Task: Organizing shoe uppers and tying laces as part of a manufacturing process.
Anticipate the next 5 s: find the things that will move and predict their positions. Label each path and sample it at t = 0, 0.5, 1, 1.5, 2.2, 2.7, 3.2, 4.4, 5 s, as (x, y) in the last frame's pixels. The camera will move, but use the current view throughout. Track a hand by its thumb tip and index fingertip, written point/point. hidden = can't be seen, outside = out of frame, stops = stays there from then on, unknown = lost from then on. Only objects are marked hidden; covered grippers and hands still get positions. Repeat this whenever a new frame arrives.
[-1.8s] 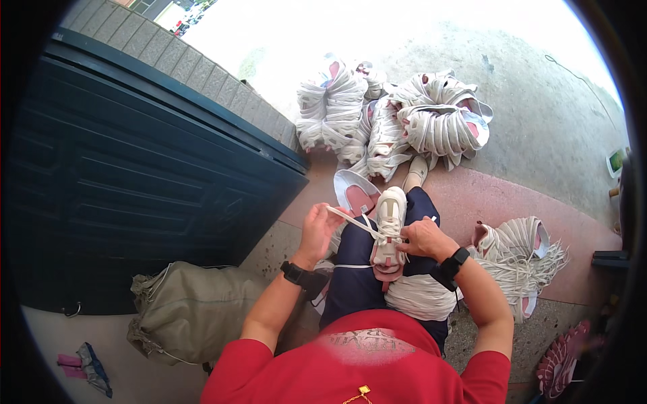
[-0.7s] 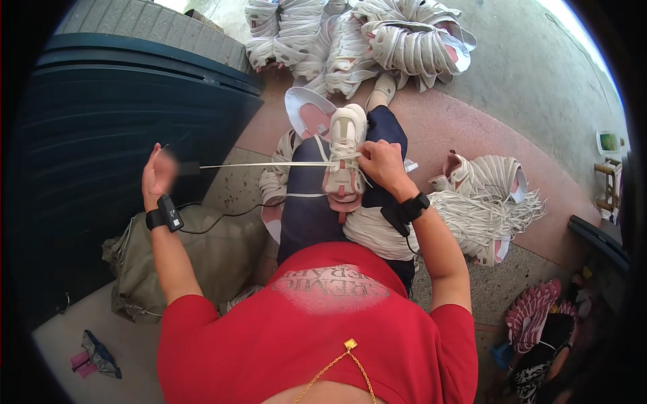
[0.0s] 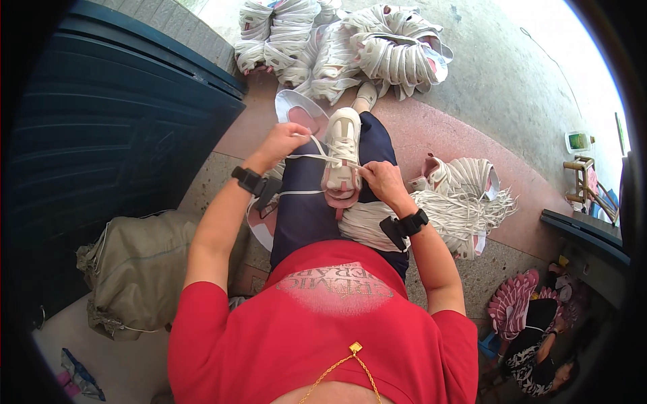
white flat shoelace: (332, 159) (349, 160) (358, 168) (344, 168) (343, 162) (341, 158) (345, 157) (373, 154) (362, 166)
left hand: (302, 139)/(303, 135) (346, 154)/(345, 146) (328, 147)/(330, 145) (156, 107)/(161, 110) (323, 169)/(322, 168) (319, 167)/(316, 168) (330, 170)/(326, 168) (376, 157)/(375, 149) (333, 149)/(335, 142)
right hand: (359, 173)/(363, 179) (366, 181)/(367, 186) (551, 235)/(548, 240) (546, 229)/(539, 239) (365, 181)/(364, 180) (359, 172)/(359, 170) (354, 175)/(365, 174) (351, 185)/(349, 175) (468, 132)/(457, 125)

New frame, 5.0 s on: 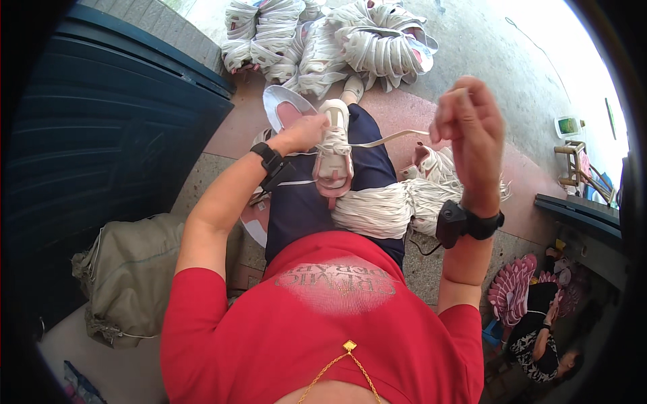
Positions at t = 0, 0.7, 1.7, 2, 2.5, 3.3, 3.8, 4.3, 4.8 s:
white flat shoelace: (354, 145) (336, 140) (363, 131) (359, 132) (361, 156) (343, 122) (333, 154) (334, 148) (335, 147)
left hand: (325, 135)/(327, 129) (312, 147)/(311, 145) (352, 155)/(351, 146) (357, 159)/(357, 150) (370, 162)/(372, 155) (295, 86)/(304, 92) (298, 140)/(301, 148) (310, 158)/(305, 162) (321, 159)/(311, 157)
right hand: (455, 97)/(443, 92) (322, 163)/(327, 162) (465, 70)/(455, 88) (438, 82)/(429, 100) (427, 93)/(428, 122) (456, 31)/(441, 34) (363, 169)/(363, 172) (349, 160)/(351, 157) (346, 163)/(354, 162)

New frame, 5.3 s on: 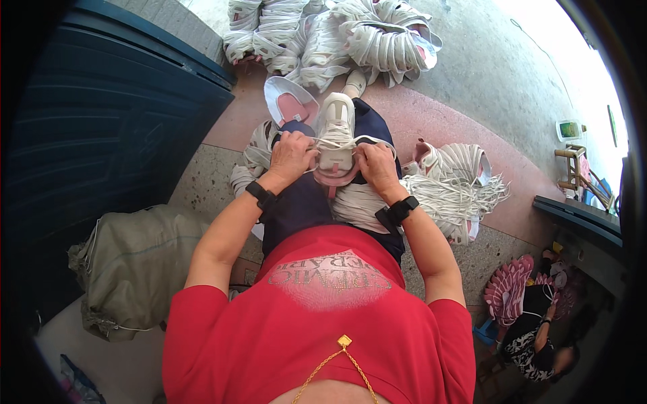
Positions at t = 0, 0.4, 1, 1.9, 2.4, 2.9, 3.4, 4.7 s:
left hand: (313, 150)/(311, 146) (314, 136)/(321, 125) (304, 144)/(303, 144) (343, 144)/(348, 136) (310, 80)/(318, 85) (309, 153)/(310, 152) (311, 156)/(309, 157) (333, 121)/(333, 121)
right hand: (359, 157)/(359, 152) (349, 155)/(348, 149) (330, 156)/(329, 158) (434, 102)/(429, 120) (469, 84)/(457, 90) (364, 162)/(364, 163) (354, 161)/(353, 154) (346, 129)/(348, 127)

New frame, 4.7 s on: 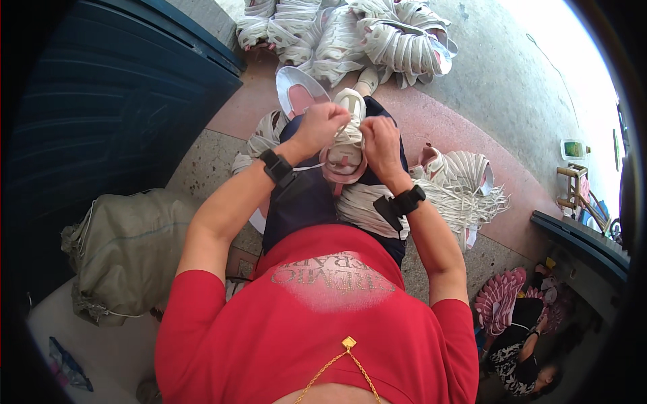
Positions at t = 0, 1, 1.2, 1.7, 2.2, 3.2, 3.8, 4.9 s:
white and pink shoe upper: (346, 138) (259, 145) (259, 145) hidden hidden hidden hidden hidden
white flat shoelace: (350, 131) (309, 134) (309, 134) hidden hidden hidden hidden hidden
white and pink shoe upper: hidden (255, 198) (208, 170) (283, 110) (349, 141) (338, 125) (336, 119) (346, 130)
stack of white shoe uppers: (255, 151) (255, 151) (255, 151) (255, 151) (255, 151) (255, 151) (243, 184) (198, 145)
left hand: (349, 120)/(349, 120) (236, 206)/(240, 209) (183, 170)/(190, 172) (247, 159)/(255, 165) (279, 167)/(277, 164) (324, 176)/(330, 166) (266, 204)/(247, 203) (210, 184)/(203, 182)
right hand: (362, 129)/(364, 128) (351, 122)/(352, 115) (263, 163)/(252, 148) (260, 144)/(263, 141) (377, 139)/(363, 136) (352, 153)/(360, 133) (353, 149)/(358, 138) (237, 139)/(235, 133)

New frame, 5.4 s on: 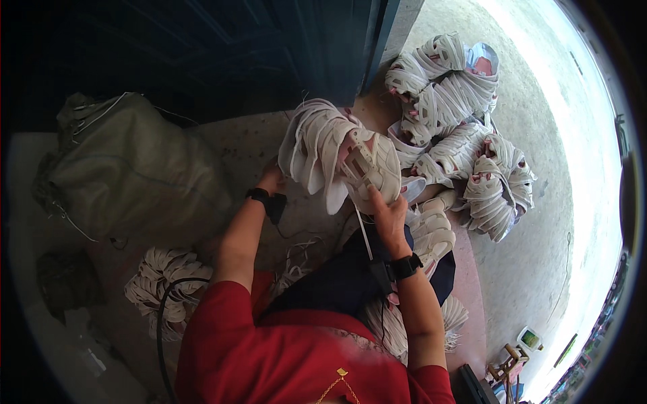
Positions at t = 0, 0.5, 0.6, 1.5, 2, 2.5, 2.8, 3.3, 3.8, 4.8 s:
white and pink shoe upper: (433, 232) (433, 232) (433, 232) (433, 232) (433, 232) (433, 232) (433, 232) (425, 274) stops
stack of white shoe uppers: (336, 157) (349, 170) (354, 180) (365, 272) stops
white flat shoelace: hidden hidden hidden (436, 350) (421, 341) (453, 340) (430, 332) (422, 298) (437, 288) (441, 276)
left hand: (294, 166)/(297, 165) (293, 159)/(299, 161) (266, 154)/(271, 158) (391, 293)/(392, 286) (415, 339)/(416, 335) (443, 328)/(437, 327) (424, 332)/(418, 331) (411, 288)/(403, 278) (431, 288)/(431, 279) (440, 280)/(450, 274)
right hand: (372, 194)/(375, 192) (396, 203)/(393, 194) (412, 214)/(411, 204) (433, 352)/(433, 348) (426, 348)/(427, 346) (468, 362)/(468, 360) (442, 327)/(439, 317) (425, 306)/(425, 308) (445, 295)/(440, 290) (437, 278)/(432, 278)

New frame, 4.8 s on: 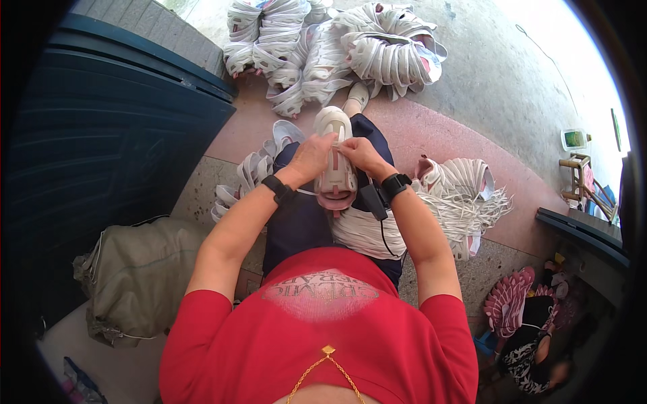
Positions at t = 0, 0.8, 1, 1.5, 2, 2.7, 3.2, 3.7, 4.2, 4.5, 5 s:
white flat shoelace: (336, 144) (330, 151) (329, 161) (330, 209) (347, 149) (347, 143) (352, 141) (339, 152) (326, 133) (328, 133) (336, 138)
left hand: (328, 148)/(334, 136) (287, 138)/(288, 133) (125, 143)/(125, 140) (89, 186)/(89, 185) (339, 159)/(341, 163) (341, 147)/(344, 149) (347, 158)/(338, 156) (311, 169)/(310, 168) (316, 147)/(315, 147) (319, 146)/(318, 146) (325, 145)/(323, 144)
right hand: (339, 150)/(340, 153) (363, 157)/(365, 152) (468, 180)/(463, 175) (616, 234)/(616, 218) (359, 166)/(356, 164) (348, 149)/(351, 148) (350, 161)/(353, 156) (324, 195)/(322, 192) (332, 141)/(342, 143) (334, 137)/(342, 143) (345, 141)/(346, 150)

